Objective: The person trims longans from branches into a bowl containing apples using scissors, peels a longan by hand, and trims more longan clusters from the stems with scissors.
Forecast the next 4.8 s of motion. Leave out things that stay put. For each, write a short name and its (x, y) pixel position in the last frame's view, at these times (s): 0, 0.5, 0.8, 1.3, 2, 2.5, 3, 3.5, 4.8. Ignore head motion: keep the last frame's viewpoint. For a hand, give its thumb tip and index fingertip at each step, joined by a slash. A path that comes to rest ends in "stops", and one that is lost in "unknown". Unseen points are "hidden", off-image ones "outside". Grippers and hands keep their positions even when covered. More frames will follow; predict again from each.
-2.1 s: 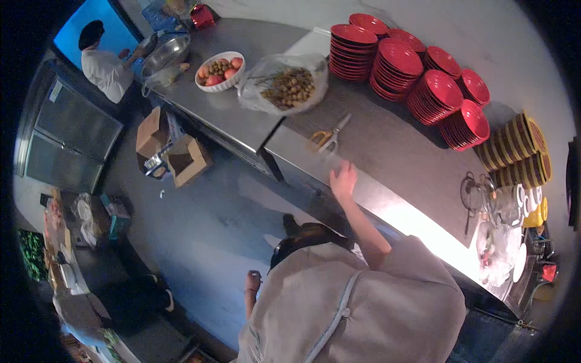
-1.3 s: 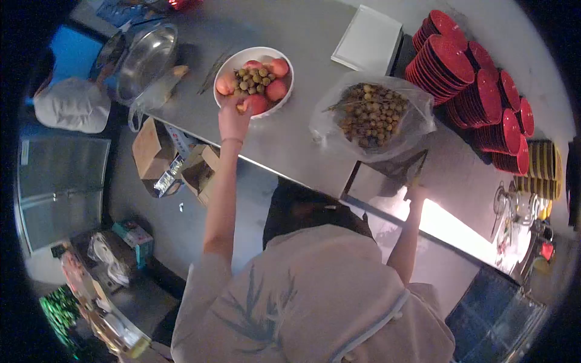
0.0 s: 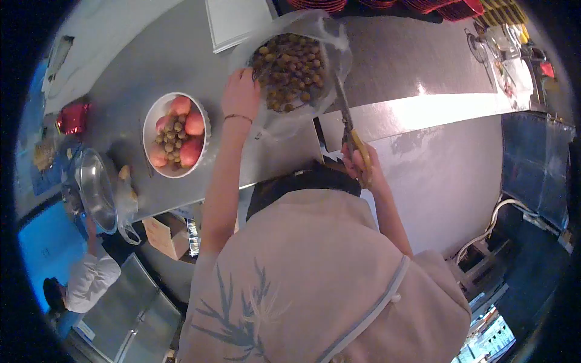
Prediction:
yellow-handled scissors: (350, 134) (368, 130) (358, 130) (335, 137) (336, 132) (316, 137) (214, 139) (191, 129) (193, 117)
small longan sprig: hidden hidden hidden hidden (260, 104) (207, 94) (171, 143) (170, 146) (181, 146)
large bunch of longans in a clear plastic bag: (289, 71) (298, 67) (289, 82) (293, 81) (286, 89) stops
left hand: (256, 77)/(253, 68) (268, 84)/(262, 87) (257, 122)/(255, 114) (277, 126)/(273, 117) (256, 109)/(254, 107) (211, 123)/(215, 120) (179, 157)/(183, 152) (179, 160)/(181, 156) (186, 155)/(186, 156)
right hand: (351, 152)/(345, 148) (363, 149)/(358, 147) (352, 148)/(353, 147) (336, 160)/(342, 155) (336, 156)/(342, 151) (322, 163)/(322, 144) (236, 151)/(244, 127) (210, 134)/(225, 112) (203, 102)/(220, 105)

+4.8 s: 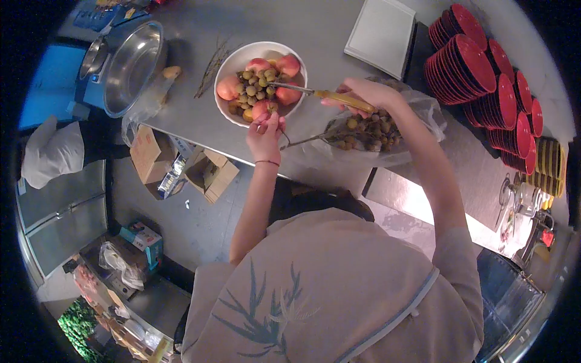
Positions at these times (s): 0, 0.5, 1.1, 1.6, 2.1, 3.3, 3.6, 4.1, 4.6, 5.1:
yellow-handled scissors: (322, 94) (319, 96) (330, 121) (328, 122) (328, 118) (384, 176) (411, 181) (411, 199) (407, 196) (409, 191)
small longan sprig: (271, 102) (272, 102) (270, 103) (272, 104) (272, 102) (309, 132) stops
large bunch of longans in a clear plastic bag: (365, 131) (365, 131) (365, 131) (365, 131) (365, 131) (365, 131) (365, 131) (377, 131) stops
left hand: (274, 115)/(268, 114) (272, 113)/(271, 115) (268, 113)/(268, 112) (271, 111)/(269, 105) (273, 107)/(273, 106) (310, 138)/(297, 124) (356, 135)/(359, 124) (360, 138)/(356, 132) (336, 147)/(342, 140) (338, 146)/(343, 142)
right hand: (337, 91)/(342, 104) (325, 100)/(341, 110) (334, 131)/(348, 139) (331, 132)/(354, 140) (333, 131)/(355, 135) (387, 193)/(387, 203) (405, 188)/(400, 203) (407, 208)/(395, 222) (403, 206)/(393, 217) (404, 201)/(398, 211)

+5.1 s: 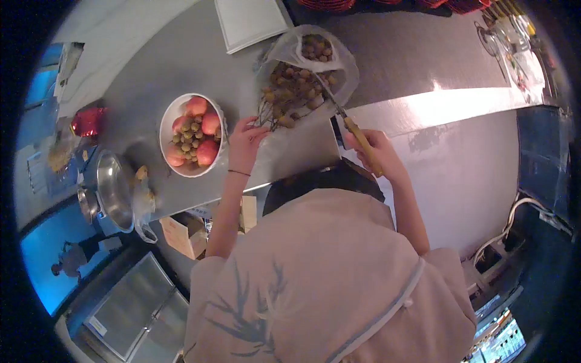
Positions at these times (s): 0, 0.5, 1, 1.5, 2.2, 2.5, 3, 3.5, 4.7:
yellow-handled scissors: (348, 123) (344, 114) (323, 134) (313, 133) (315, 137) (377, 139) (396, 114) (383, 129) (334, 136)
large bunch of longans in a clear plastic bag: (293, 89) (291, 93) (288, 100) (275, 108) (273, 109) (271, 109) (272, 120) (279, 106) (279, 102)
left hand: (264, 135)/(265, 128) (262, 137)/(261, 130) (276, 147)/(273, 135) (221, 150)/(214, 146) (252, 156)/(248, 149) (259, 168)/(256, 160) (250, 183)/(247, 176) (265, 164)/(262, 156) (267, 135)/(265, 133)
right hand: (346, 137)/(355, 148) (342, 129)/(350, 141) (325, 153)/(339, 155) (316, 152)/(326, 153) (322, 151)/(333, 154) (384, 149)/(391, 157) (394, 114)/(404, 125) (388, 139)/(399, 148) (345, 154)/(350, 153)

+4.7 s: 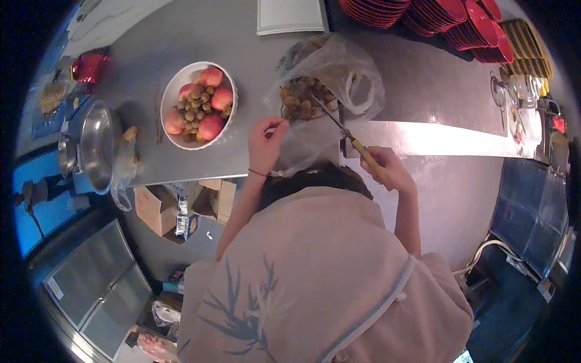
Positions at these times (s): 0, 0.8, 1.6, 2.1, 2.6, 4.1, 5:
yellow-handled scissors: (353, 142) (279, 119) (266, 101) (319, 85) (296, 100) (278, 125) (242, 120)
large bunch of longans in a clear plastic bag: (307, 96) (284, 93) (289, 106) (298, 105) (294, 117) (288, 97) (258, 97)
left hand: (285, 125)/(283, 122) (235, 117)/(238, 117) (233, 116)/(240, 113) (246, 126)/(246, 126) (255, 131)/(250, 130) (241, 129)/(245, 128) (214, 126)/(216, 125)
right hand: (360, 162)/(364, 162) (286, 130)/(297, 113) (278, 116)/(299, 91) (300, 104)/(299, 98) (286, 135)/(282, 123) (290, 156)/(302, 131) (256, 137)/(275, 115)

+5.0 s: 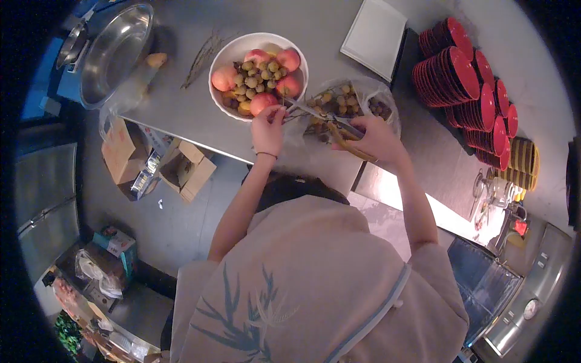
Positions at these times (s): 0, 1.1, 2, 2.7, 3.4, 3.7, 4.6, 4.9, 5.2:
yellow-handled scissors: (329, 124) (331, 127) (332, 121) (336, 125) (320, 134) (325, 141) (273, 222) (189, 292) (169, 328)
large bunch of longans in a clear plastic bag: (340, 111) (341, 115) (337, 118) (339, 166) (348, 190) (348, 192) hidden hidden hidden
left hand: (282, 109)/(281, 109) (284, 110)/(284, 109) (283, 111)/(282, 109) (299, 146)/(295, 143) (298, 170)/(299, 163) (298, 170)/(300, 161) (242, 230)/(242, 225) (194, 302)/(191, 300) (195, 338)/(190, 337)
right hand: (339, 148)/(357, 138) (339, 139)/(357, 140) (334, 133)/(357, 131) (357, 128)/(343, 137) (338, 135)/(341, 145) (347, 160)/(331, 146) (263, 217)/(265, 219) (190, 289)/(201, 294) (165, 325)/(180, 330)

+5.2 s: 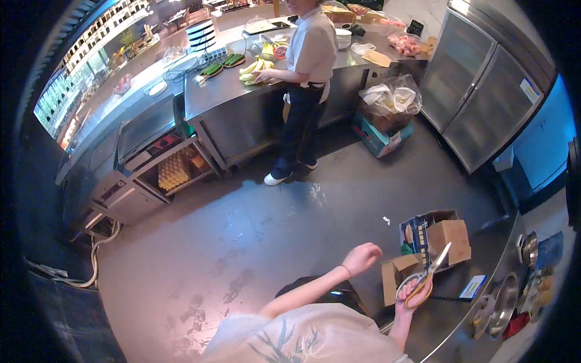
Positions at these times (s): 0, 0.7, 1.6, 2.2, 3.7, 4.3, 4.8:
yellow-handled scissors: (427, 276) (377, 143) (292, 120) (282, 183) outside outside outside
left hand: (374, 257)/(380, 253) (265, 165)/(267, 165) (208, 146)/(213, 148) (214, 152)/(219, 156) outside outside outside
right hand: (432, 280)/(416, 287) (382, 141)/(369, 145) (299, 118)/(288, 121) (291, 182)/(281, 180) outside outside outside

